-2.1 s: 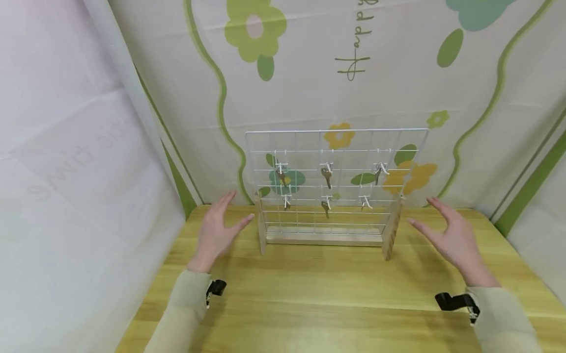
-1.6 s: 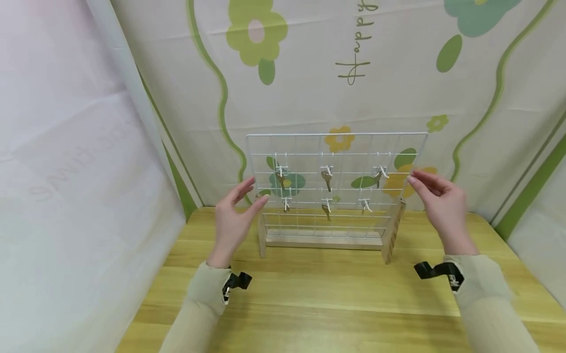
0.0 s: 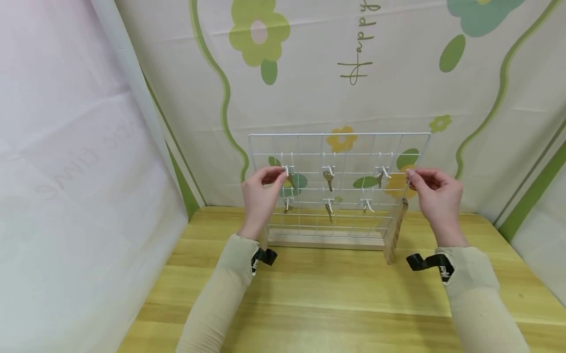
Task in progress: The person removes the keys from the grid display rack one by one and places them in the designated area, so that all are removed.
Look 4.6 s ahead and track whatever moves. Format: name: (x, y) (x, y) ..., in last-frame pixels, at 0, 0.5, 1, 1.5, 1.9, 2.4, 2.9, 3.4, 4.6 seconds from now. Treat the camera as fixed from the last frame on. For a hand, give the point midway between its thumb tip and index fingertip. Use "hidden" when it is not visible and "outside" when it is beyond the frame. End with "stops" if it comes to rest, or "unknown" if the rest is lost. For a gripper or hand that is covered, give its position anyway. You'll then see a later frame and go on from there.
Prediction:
silver key: (291, 180) (287, 181) (285, 183) (257, 213) (246, 255) (241, 281) (243, 281) (243, 279) hidden
left hand: (286, 172) (286, 174) (283, 177) (255, 206) (246, 248) (243, 271) (245, 273) (243, 269) (324, 181)

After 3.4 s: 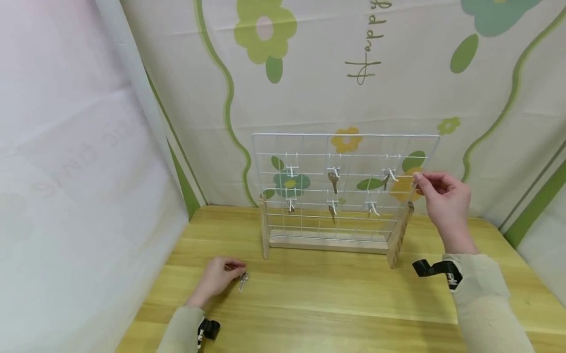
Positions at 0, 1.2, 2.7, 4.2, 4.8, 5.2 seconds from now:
silver key: (333, 179) (333, 179) (317, 216) (263, 287) (263, 284) (266, 281)
left hand: (244, 270) (329, 182) (316, 205) (269, 278) (268, 275) (283, 255)

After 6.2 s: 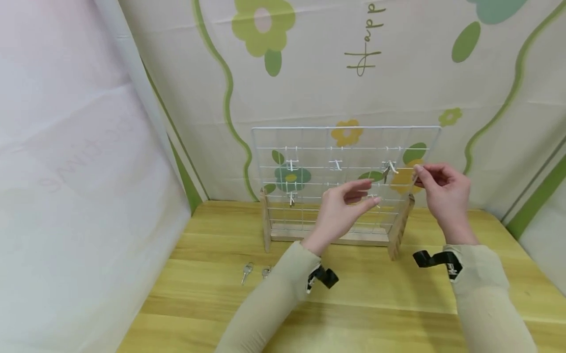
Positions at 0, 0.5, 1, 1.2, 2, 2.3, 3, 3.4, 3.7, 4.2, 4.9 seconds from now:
silver key: (386, 174) (387, 171) (394, 172) (394, 179) (383, 203) (327, 228) (290, 275) stops
left hand: (379, 192) (393, 174) (399, 172) (399, 171) (390, 190) (332, 221) (294, 267) (292, 270) (290, 268) (287, 271) (269, 218)

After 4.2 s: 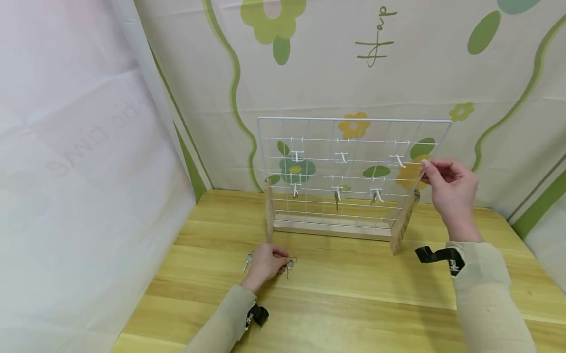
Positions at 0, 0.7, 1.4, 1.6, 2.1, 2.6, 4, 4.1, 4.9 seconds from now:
silver key: (295, 192) (295, 192) (295, 192) (295, 192) (295, 192) (295, 192) (296, 200) (296, 201) (312, 268)
left hand: (289, 262) (272, 210) (266, 153) (266, 154) stops
right hand: (429, 164) (429, 165) (429, 164) (437, 162) (369, 198) (299, 210) (298, 196) (298, 197) (311, 259)

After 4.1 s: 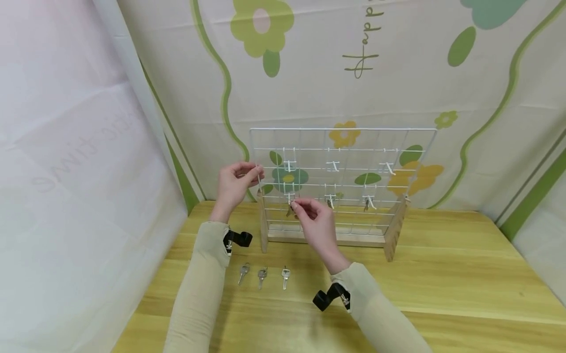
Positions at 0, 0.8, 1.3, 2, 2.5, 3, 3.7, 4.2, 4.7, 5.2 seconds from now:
silver key: (290, 209) (308, 277) (302, 278) stops
silver key: (330, 204) (330, 204) (330, 204) (330, 204) (330, 204) (332, 211) (336, 223) (326, 248) (316, 280) (321, 280)
right hand: (292, 205) (307, 268) (303, 270) (325, 233) (332, 204) (334, 205) (339, 214) (328, 240) (315, 272) (319, 271)

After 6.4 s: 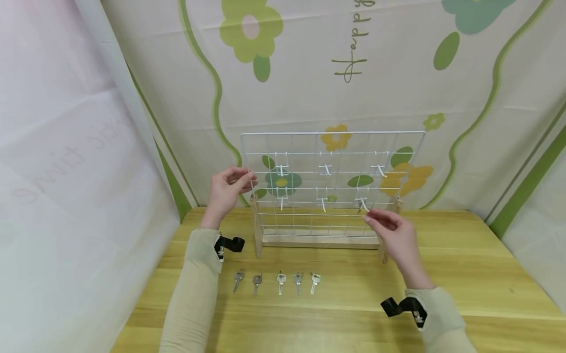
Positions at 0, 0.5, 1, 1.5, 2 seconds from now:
silver key: (360, 207) (360, 207) (365, 215) (360, 240) (339, 282)
right hand: (368, 216) (366, 205) (372, 210) (366, 237) (341, 274)

